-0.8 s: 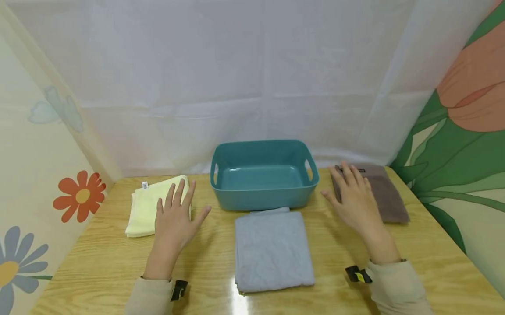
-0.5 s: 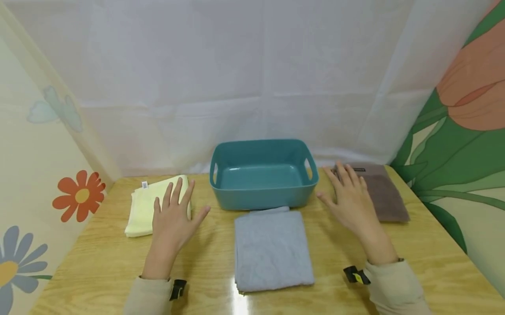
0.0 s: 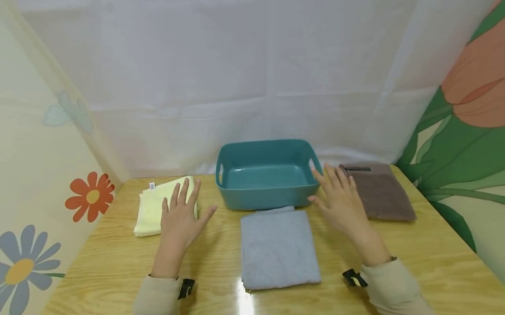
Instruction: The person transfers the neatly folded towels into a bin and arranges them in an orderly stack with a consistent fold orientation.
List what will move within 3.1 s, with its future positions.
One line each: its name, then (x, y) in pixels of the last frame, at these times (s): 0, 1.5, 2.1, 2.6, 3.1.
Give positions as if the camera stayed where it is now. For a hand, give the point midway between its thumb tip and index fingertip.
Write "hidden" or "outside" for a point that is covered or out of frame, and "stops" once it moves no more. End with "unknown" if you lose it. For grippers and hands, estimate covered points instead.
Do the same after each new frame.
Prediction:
right hand: (316, 183) (259, 194) (225, 198) (204, 194) (184, 196)

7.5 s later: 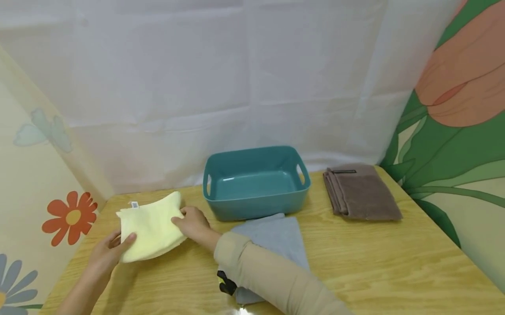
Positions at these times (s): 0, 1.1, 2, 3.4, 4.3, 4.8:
yellow folded towel: (152, 228) (150, 247) (168, 256) (194, 253) (220, 250) (237, 246)
left hand: (131, 232) (128, 259) (144, 268) (173, 262) (197, 255) (214, 251)
right hand: (176, 220) (175, 234) (195, 245) (227, 247) (254, 245) (270, 244)

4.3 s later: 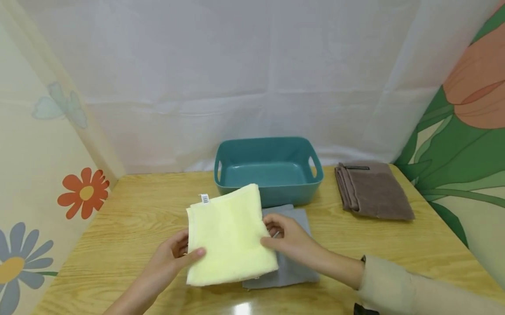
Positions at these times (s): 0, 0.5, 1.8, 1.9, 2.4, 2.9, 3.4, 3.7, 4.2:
yellow folded towel: (229, 238) (246, 235) (271, 225) (272, 223) (272, 209) (272, 197) (270, 188) (268, 183) (266, 176)
left hand: (206, 241) (223, 238) (246, 226) (247, 225) (246, 215) (246, 202) (245, 191) (243, 185) (241, 177)
right hand: (263, 235) (279, 235) (309, 221) (310, 218) (313, 205) (312, 194) (306, 183) (303, 177) (300, 171)

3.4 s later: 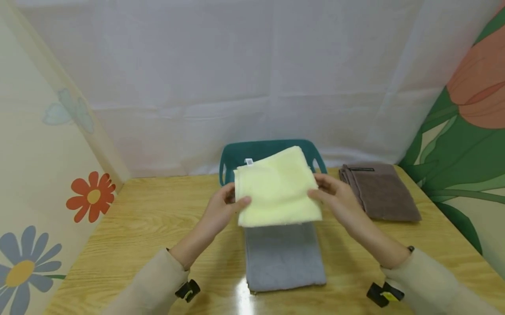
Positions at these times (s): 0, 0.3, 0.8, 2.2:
yellow folded towel: (276, 189) (274, 184) (271, 177) (268, 160)
left hand: (251, 193) (249, 187) (247, 178) (248, 159)
right hand: (312, 183) (309, 177) (306, 171) (301, 154)

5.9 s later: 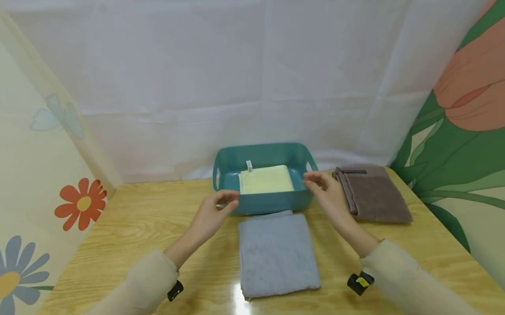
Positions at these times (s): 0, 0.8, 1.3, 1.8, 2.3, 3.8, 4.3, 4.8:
left hand: (242, 199) (240, 230) (242, 249) (246, 259) (249, 265) (262, 272) (264, 263) (255, 261)
right hand: (310, 178) (315, 215) (319, 229) (316, 242) (317, 249) unknown

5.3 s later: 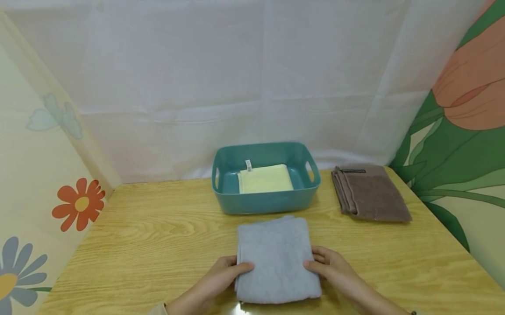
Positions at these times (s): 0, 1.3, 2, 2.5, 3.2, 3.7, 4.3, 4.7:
blue-gray folded towel: (277, 261) (280, 261) (278, 253) (278, 246) (275, 226) (272, 216) (271, 203) (271, 191)
left hand: (258, 267) (258, 271) (255, 257) (252, 247) (247, 229) (245, 218) (244, 206) (245, 197)
right hand: (310, 257) (312, 253) (314, 246) (315, 238) (311, 223) (309, 215) (310, 201) (308, 189)

